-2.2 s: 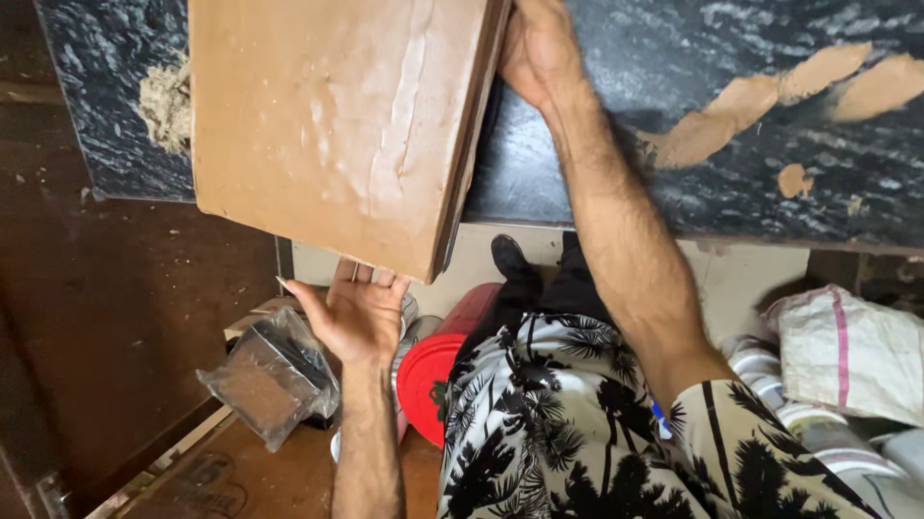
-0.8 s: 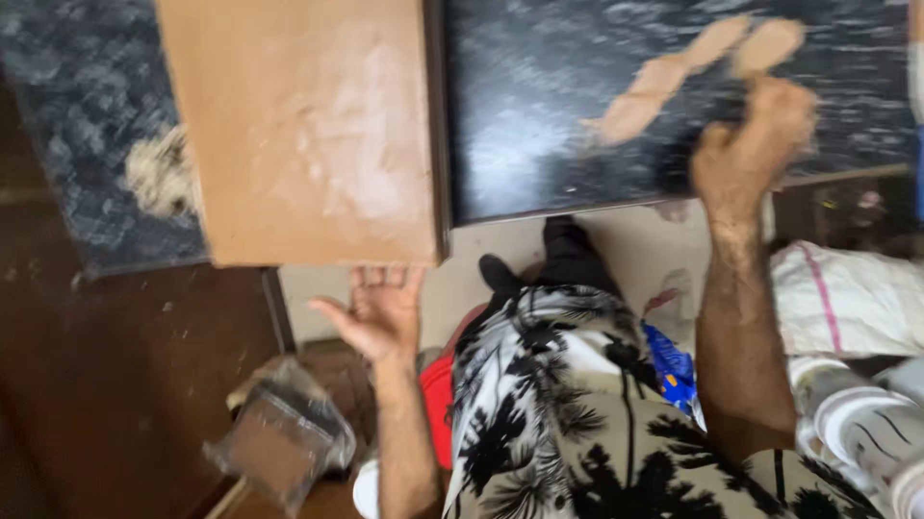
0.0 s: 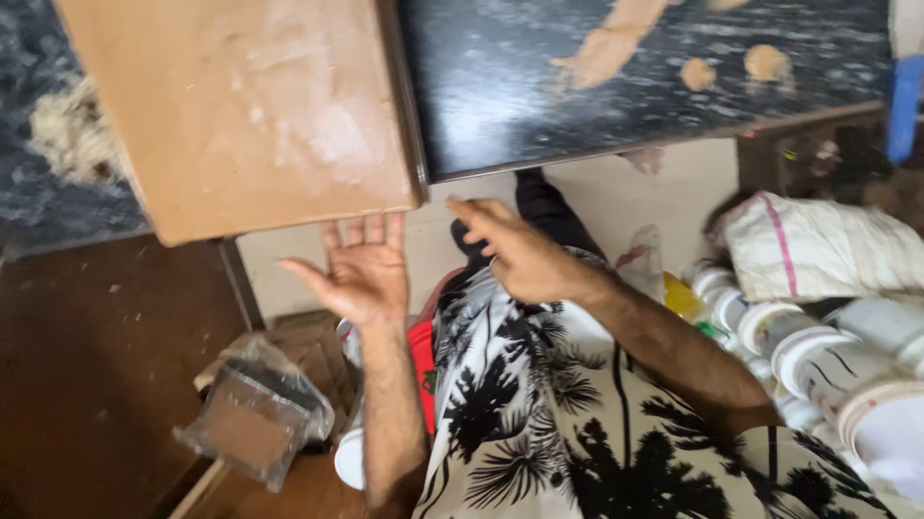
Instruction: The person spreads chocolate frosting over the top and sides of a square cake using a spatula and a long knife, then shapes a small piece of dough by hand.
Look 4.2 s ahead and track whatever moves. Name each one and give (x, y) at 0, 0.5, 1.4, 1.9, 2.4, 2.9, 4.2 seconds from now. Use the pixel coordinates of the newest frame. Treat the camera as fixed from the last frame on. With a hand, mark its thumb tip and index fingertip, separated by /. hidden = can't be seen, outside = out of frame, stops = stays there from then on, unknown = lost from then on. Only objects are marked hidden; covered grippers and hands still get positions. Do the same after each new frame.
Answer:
square chocolate-frosted cake: (253, 89) (269, 90) (254, 80) (263, 63) (261, 64) (259, 89) (251, 45)
crumpled beige rag: (75, 133) (75, 133) (75, 133) (75, 133) (75, 133) (75, 133) (54, 97)
left hand: (283, 265)/(328, 197) (233, 299)/(271, 242) (258, 256)/(320, 197) (301, 237)/(360, 175) (422, 195)/(402, 154) (389, 203)/(361, 149) (90, 64)/(6, 66)
right hand: (504, 259)/(454, 199) (646, 203)/(668, 133) outside (452, 154)/(449, 167) (649, 115)/(736, 77) (456, 143)/(496, 47) (509, 249)/(499, 212)

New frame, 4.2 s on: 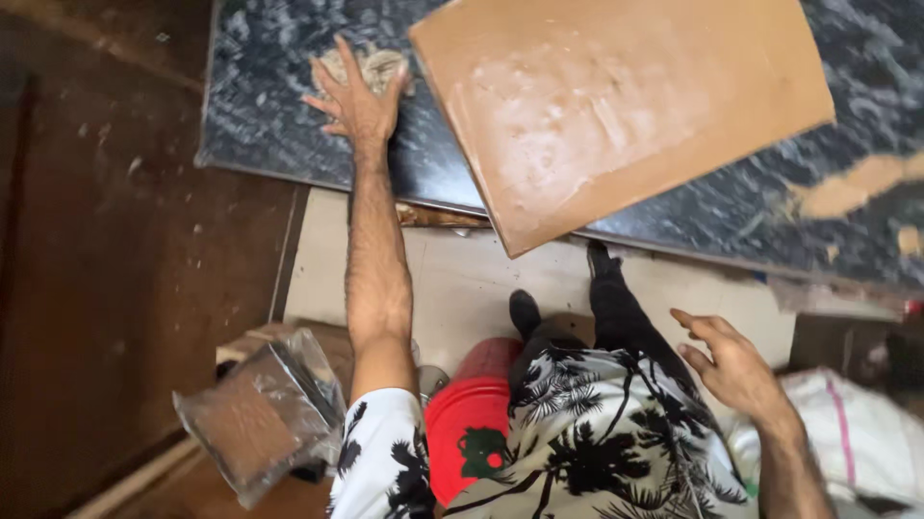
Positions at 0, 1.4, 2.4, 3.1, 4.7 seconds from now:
crumpled beige rag: (370, 72) (627, 375) (730, 369) (695, 364) (586, 348)
left hand: (387, 60)/(322, 35) (582, 310)/(609, 321) (699, 321)/(695, 317) (666, 320)/(670, 315) (545, 309)/(565, 303)
right hand: (682, 345)/(678, 307) (643, 386)/(646, 322) outside outside outside

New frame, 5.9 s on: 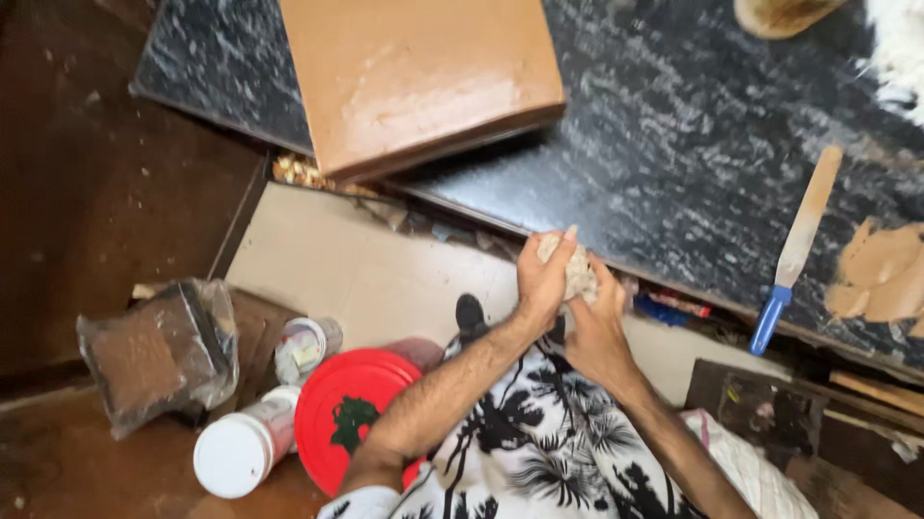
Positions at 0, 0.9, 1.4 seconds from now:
crumpled beige rag: (569, 270) (643, 274) (638, 255)
left hand: (571, 239)/(567, 242) (651, 280)/(640, 259) (616, 233)/(647, 247)
right hand: (582, 328)/(558, 281) (637, 278)/(640, 266) (624, 263)/(639, 237)

